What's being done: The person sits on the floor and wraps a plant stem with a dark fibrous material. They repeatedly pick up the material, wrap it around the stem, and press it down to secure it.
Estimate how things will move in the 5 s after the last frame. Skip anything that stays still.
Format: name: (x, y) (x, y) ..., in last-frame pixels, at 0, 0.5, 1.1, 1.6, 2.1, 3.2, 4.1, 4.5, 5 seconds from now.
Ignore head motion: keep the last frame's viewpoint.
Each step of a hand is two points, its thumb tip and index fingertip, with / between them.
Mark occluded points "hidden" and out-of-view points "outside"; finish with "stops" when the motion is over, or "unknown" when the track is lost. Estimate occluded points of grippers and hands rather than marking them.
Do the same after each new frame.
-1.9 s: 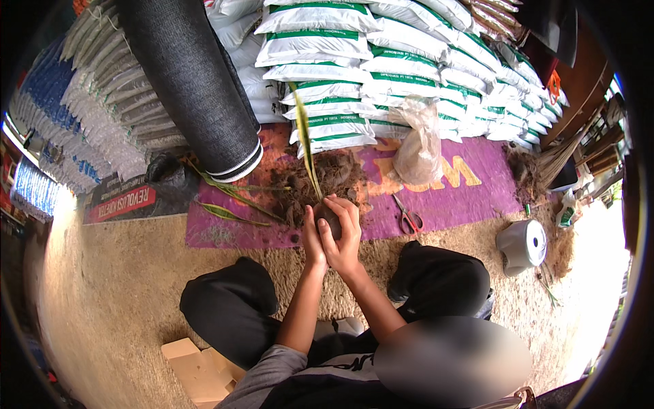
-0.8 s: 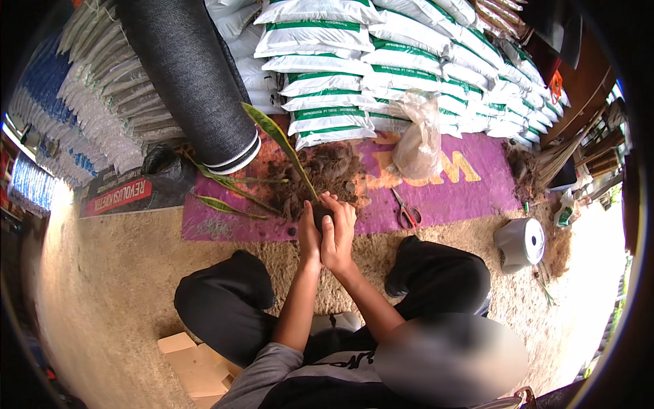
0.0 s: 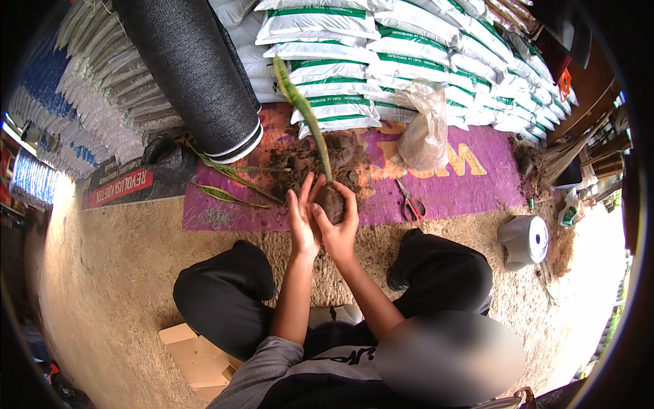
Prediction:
snake plant leaf with soil ball: (330, 201) (318, 204) (321, 201) (315, 201) (313, 206) stops
left hand: (287, 190)/(313, 175) (303, 190)/(320, 187) (295, 188)/(312, 181) (297, 188)/(308, 182) (294, 192)/(316, 183) (298, 192)/(315, 193) (303, 193)/(325, 185) (293, 187)/(313, 185) (299, 187)/(315, 184)
right hand: (318, 205)/(333, 184) (315, 212)/(324, 182) (318, 203)/(328, 180) (311, 209)/(324, 179) (306, 222)/(311, 195) (310, 219)/(313, 195) (324, 208)/(330, 193) (331, 199)/(335, 180) (332, 204)/(341, 174)

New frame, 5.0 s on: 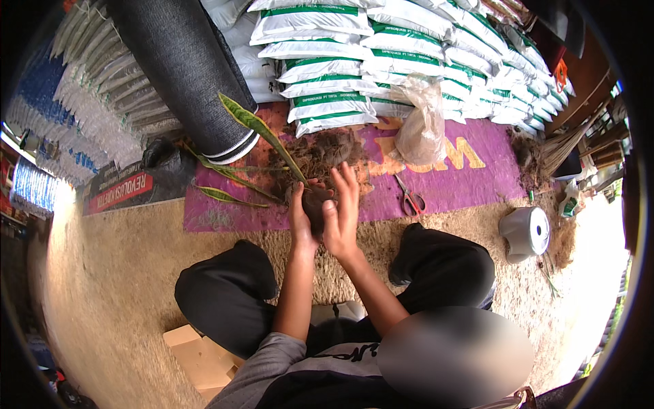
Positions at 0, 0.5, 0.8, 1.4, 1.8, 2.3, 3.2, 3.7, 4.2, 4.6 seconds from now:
snake plant leaf with soil ball: (316, 203) (326, 206) (322, 212) (335, 212) (330, 199) (306, 205) (311, 207) (316, 205) (326, 200) (317, 211)
left hand: (297, 185)/(313, 182) (316, 192)/(329, 194) (313, 194)/(323, 196) (324, 194)/(338, 197) (286, 192)/(309, 173) (288, 188)/(307, 189) (290, 191)/(310, 190) (299, 191)/(321, 184) (296, 188)/(317, 180) (293, 191)/(324, 177)
right hand: (330, 200)/(338, 170) (334, 203)/(338, 175) (339, 203)/(343, 175) (338, 198)/(345, 176) (319, 202)/(330, 182) (307, 215)/(316, 187) (309, 211)/(309, 191) (310, 214)/(319, 187) (318, 202)/(329, 183) (308, 214)/(316, 195)

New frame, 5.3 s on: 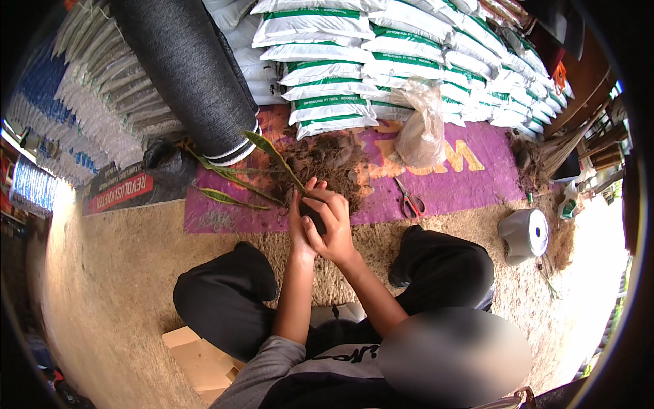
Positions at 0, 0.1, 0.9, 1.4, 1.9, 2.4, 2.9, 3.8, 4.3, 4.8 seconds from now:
snake plant leaf with soil ball: (312, 213) (308, 213) (301, 210) (327, 202) (303, 204) (291, 208) (281, 205) (272, 214) (277, 211) (278, 208)
left hand: (290, 194)/(313, 181) (291, 195)/(313, 183) (283, 194)/(309, 184) (284, 192)/(313, 179) (288, 196)/(306, 186) (279, 192)/(288, 188) (268, 186)/(281, 183) (261, 198)/(271, 194) stops
right hand: (305, 220)/(308, 201) (306, 220)/(307, 203) (294, 224)/(300, 194) (318, 203)/(323, 187) (303, 216)/(303, 191) (298, 219)/(302, 194) (339, 200)/(342, 197) (293, 153)/(297, 148) (326, 174)/(328, 175) (296, 156)/(302, 145)

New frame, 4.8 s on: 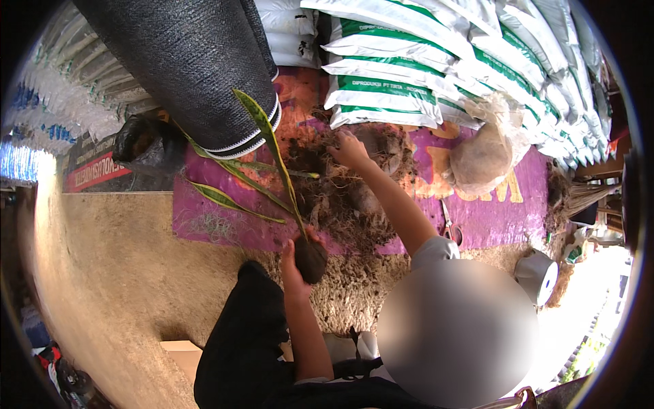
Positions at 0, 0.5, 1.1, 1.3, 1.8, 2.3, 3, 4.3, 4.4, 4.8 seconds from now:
snake plant leaf with soil ball: (311, 258) (309, 261) (349, 253) (366, 266) (379, 298) (351, 291) (373, 312) (401, 343) (395, 348) (407, 340)
clump of dark fibrous soil: hidden (337, 144) (398, 192) (393, 260) (396, 283) (386, 298) (398, 302) hidden hidden hidden
left hand: (284, 239)/(306, 229) (285, 241)/(308, 230) (311, 241)/(343, 222) (320, 258)/(354, 231) (368, 290)/(370, 265) (326, 278)/(345, 265) (347, 286)/(371, 266) (384, 309)/(412, 285) (386, 314)/(415, 290) (391, 305)/(416, 286)
right hand: (328, 150)/(337, 133) (339, 136)/(337, 131) (428, 179)/(413, 167) (406, 250)/(391, 236) (388, 285)/(387, 260) (394, 308)/(410, 276) (384, 318)/(409, 284) (434, 377)/(431, 321) (411, 373)/(425, 323) (457, 364)/(445, 318)

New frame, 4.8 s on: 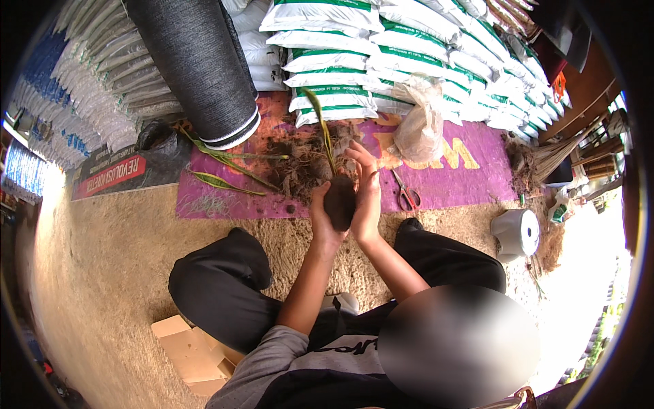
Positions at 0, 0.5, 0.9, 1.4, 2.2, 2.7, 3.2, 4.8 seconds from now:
snake plant leaf with soil ball: (339, 199) (336, 198) (309, 192) (314, 190) (318, 191) (316, 197) (331, 201) (311, 196)
left hand: (325, 182)/(342, 172) (321, 183)/(338, 172) (293, 181)/(312, 171) (286, 182)/(307, 171) (283, 178)/(314, 161) (303, 177)/(309, 167) (315, 181)/(327, 173) (288, 183)/(312, 180)
right hand: (368, 178)/(346, 152) (369, 164)/(347, 148) (311, 203)/(318, 172) (304, 196)/(311, 169) (306, 199)/(312, 176) (354, 177)/(342, 139) (361, 164)/(346, 138) (312, 197)/(313, 180)

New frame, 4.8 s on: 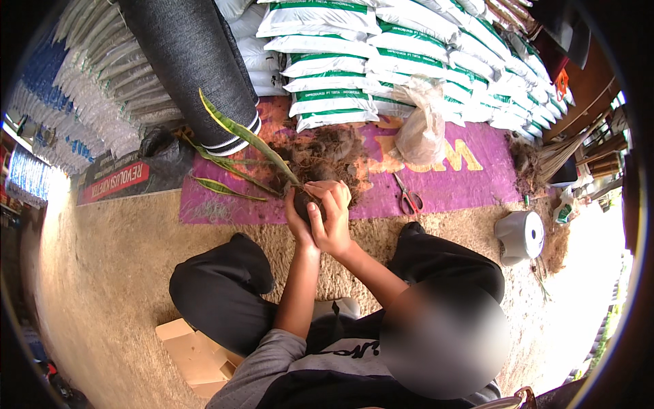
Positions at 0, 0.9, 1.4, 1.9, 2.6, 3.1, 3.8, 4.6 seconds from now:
snake plant leaf with soil ball: (308, 203) (319, 199) (315, 195) (313, 195) (317, 197) (322, 192) (315, 207) (314, 198)
left hand: (285, 190)/(309, 187) (299, 188)/(320, 185) (289, 184)/(310, 171) (290, 185)/(309, 178) (302, 184)/(309, 181) (279, 183)/(306, 167) (299, 184)/(312, 184) (287, 185)/(308, 173)
right hand: (307, 205)/(309, 188) (315, 199)/(319, 184) (310, 200)/(319, 174) (311, 200)/(317, 177) (309, 208)/(318, 178) (309, 200)/(321, 176) (344, 175)/(350, 145) (309, 201)/(314, 181)

